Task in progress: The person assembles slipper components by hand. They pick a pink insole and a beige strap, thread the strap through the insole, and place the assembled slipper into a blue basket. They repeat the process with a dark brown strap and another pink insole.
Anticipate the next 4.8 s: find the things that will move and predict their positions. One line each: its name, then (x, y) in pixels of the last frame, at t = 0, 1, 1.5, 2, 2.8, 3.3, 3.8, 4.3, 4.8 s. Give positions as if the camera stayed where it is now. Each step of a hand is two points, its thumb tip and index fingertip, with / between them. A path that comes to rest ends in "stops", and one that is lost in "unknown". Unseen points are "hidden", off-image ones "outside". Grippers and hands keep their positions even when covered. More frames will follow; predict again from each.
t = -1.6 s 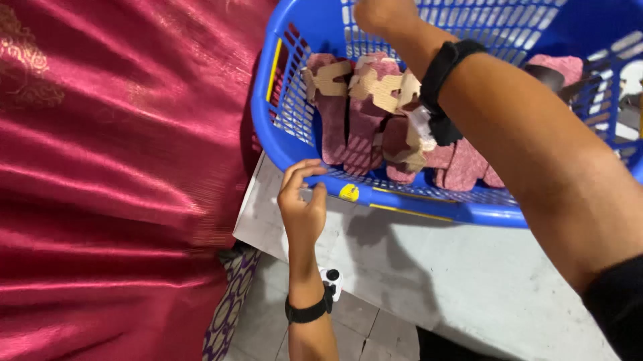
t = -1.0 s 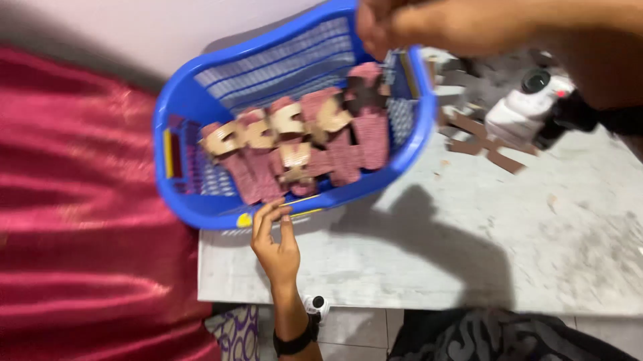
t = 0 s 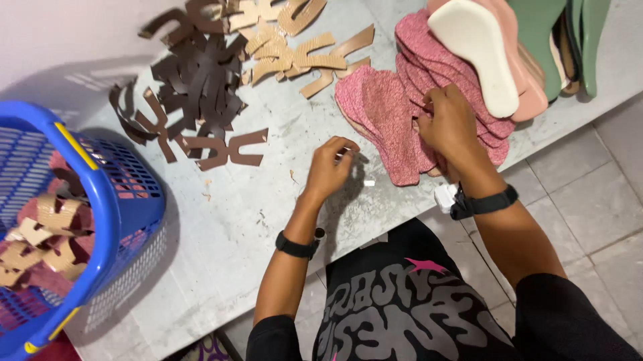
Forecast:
pink patterned insole: (449, 66) (449, 66) (445, 56) (434, 63) (405, 78) (324, 105) (185, 167) (138, 182) (154, 153)
left hand: (350, 152)/(355, 149) (387, 77)/(382, 68) (400, 57)/(388, 68) (388, 69)/(384, 81) (348, 82)/(353, 81) (323, 101)/(325, 95) (240, 143)/(258, 142) (212, 166)/(220, 160) (215, 160)/(214, 154)
right hand: (423, 116)/(426, 102) (424, 116)/(434, 89) (418, 129)/(431, 92) (433, 118)/(443, 93) (430, 121)/(439, 98) (380, 147)/(382, 107) (271, 196)/(258, 163) (229, 210)/(219, 182) (233, 196)/(222, 166)

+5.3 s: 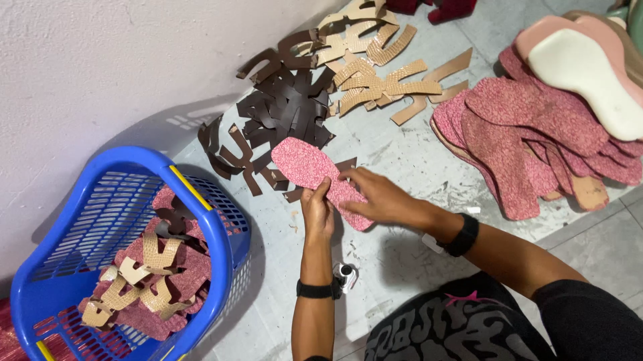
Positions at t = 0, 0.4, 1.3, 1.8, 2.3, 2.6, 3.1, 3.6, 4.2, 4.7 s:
pink patterned insole: (321, 178) (324, 178) (315, 171) (323, 178) (347, 185) (363, 209) (357, 214) (406, 225) (440, 224) (435, 233)
beige H-shaped strap: (352, 42) (352, 42) (357, 10) (340, 37) (335, 116) (360, 210) (366, 264) (429, 227) (467, 226) (456, 230)
left hand: (326, 179)/(325, 172) (329, 177)/(325, 166) (319, 172)/(319, 166) (325, 176)/(324, 169) (352, 185)/(343, 168) (369, 203)/(363, 186) (367, 227)/(364, 213) (405, 230)/(404, 210) (442, 229)/(435, 211) (436, 239)/(427, 218)
right hand: (343, 208)/(339, 178) (357, 96)/(358, 87) (357, 39)/(356, 29) (357, 61)/(354, 53) (359, 122)/(363, 111) (379, 204)/(365, 195) (381, 248)/(361, 236) (439, 208)/(427, 193) (463, 210)/(461, 198) (451, 205)/(451, 193)

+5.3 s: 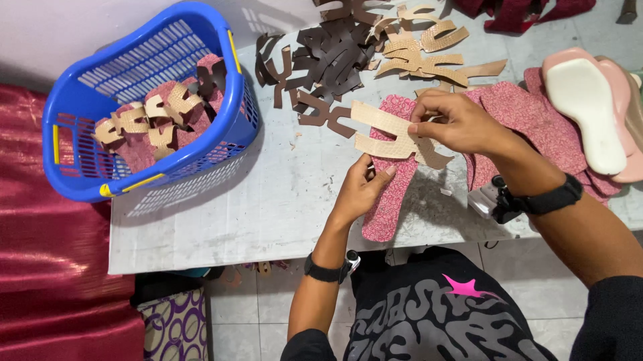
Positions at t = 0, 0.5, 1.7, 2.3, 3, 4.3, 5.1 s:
pink patterned insole: (392, 168) (392, 151) (386, 156) (357, 142) (348, 145) (340, 153) (338, 161)
beige H-shaped strap: (406, 137) (428, 102) (385, 127) (356, 112) (345, 119) (336, 126) (333, 127)
left hand: (392, 170)/(392, 155) (394, 154)/(391, 136) (377, 143)/(378, 135) (349, 130)/(353, 132) (316, 135)/(305, 120) (316, 132)/(311, 119) (318, 130)/(314, 122)
right hand: (409, 135)/(415, 131) (448, 84)/(443, 82) (400, 138)/(401, 125) (365, 124)/(362, 117) (357, 128)/(356, 121) (345, 135)/(341, 124) (339, 144)/(335, 135)

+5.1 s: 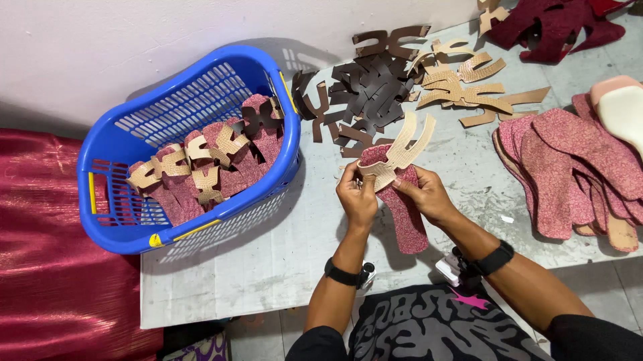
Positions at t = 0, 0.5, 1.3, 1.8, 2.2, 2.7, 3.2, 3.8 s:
pink patterned insole: (396, 199) (386, 192) (386, 181) (393, 197) (391, 211) (392, 225) (384, 232) (396, 191)
beige H-shaped strap: (390, 165) (379, 164) (388, 176) (396, 185) (398, 197) (403, 208) (401, 214) (414, 181)
left hand: (375, 169)/(369, 160) (362, 170)/(357, 164) (369, 172)/(365, 163) (377, 175)/(372, 166) (382, 187)/(377, 176) (389, 196)/(387, 185) (383, 200)/(371, 183) (357, 178)/(353, 163)
right hand: (396, 182)/(389, 173) (401, 198)/(399, 188) (407, 158)/(407, 141) (406, 164)/(401, 162) (405, 184)/(398, 179) (403, 201)/(398, 195) (400, 206)/(397, 200) (424, 179)/(419, 171)

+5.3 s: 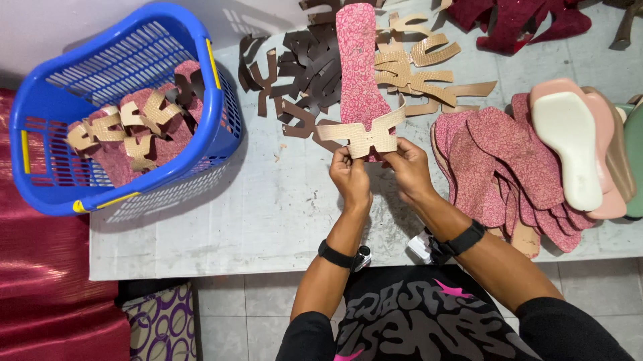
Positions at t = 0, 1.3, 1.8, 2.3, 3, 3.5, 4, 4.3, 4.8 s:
pink patterned insole: (361, 85) (347, 79) (338, 85) (325, 91) (307, 91) (298, 83) (287, 78) (295, 76) (289, 75)
beige H-shaped strap: (368, 136) (362, 136) (351, 137) (339, 144) (328, 144) (316, 141) (306, 136) (311, 131) (309, 131)
left hand: (360, 146)/(359, 149) (360, 145)/(359, 137) (352, 145)/(345, 133) (335, 148)/(327, 139) (326, 153)/(325, 146) (313, 150)/(312, 144) (306, 145)/(301, 135) (309, 142)/(308, 134) (302, 139)/(298, 130)
right hand: (381, 150)/(380, 142) (380, 139)/(382, 131) (367, 143)/(366, 134) (351, 145)/(353, 143) (345, 140)/(345, 140) (323, 140)/(325, 139) (315, 146)/(313, 135) (322, 138)/(319, 131) (324, 128)/(322, 128)

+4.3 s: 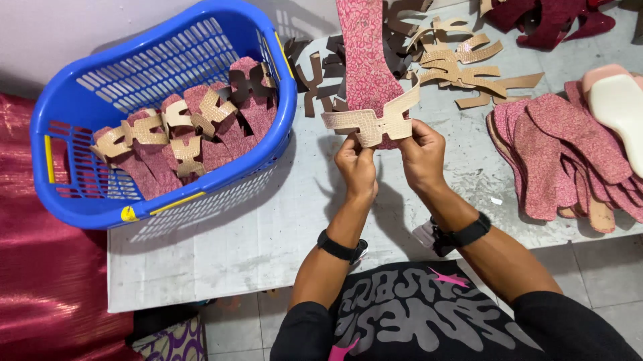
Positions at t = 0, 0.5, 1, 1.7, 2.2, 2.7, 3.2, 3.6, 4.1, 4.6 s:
pink patterned insole: (368, 68) (361, 68) (358, 59) (361, 63) (361, 68) (375, 74) (379, 89) (368, 100) (366, 103) (364, 106)
beige H-shaped strap: (379, 124) (376, 125) (374, 124) (370, 128) (379, 129) (388, 132) (397, 144) (388, 149) (390, 150) (390, 155)
left hand: (373, 137)/(372, 129) (369, 133)/(364, 124) (368, 127)/(368, 121) (362, 131)/(363, 124) (374, 136)/(370, 131) (387, 145)/(380, 133) (355, 158)/(341, 140) (362, 159)/(349, 139) (356, 157)/(348, 137) (363, 156)/(354, 136)
right hand: (396, 131)/(391, 124) (394, 121)/(391, 121) (395, 119)/(393, 122) (387, 134)/(384, 127) (390, 133)/(388, 128) (400, 138)/(396, 128) (406, 146)/(400, 138) (398, 155)/(395, 145) stops

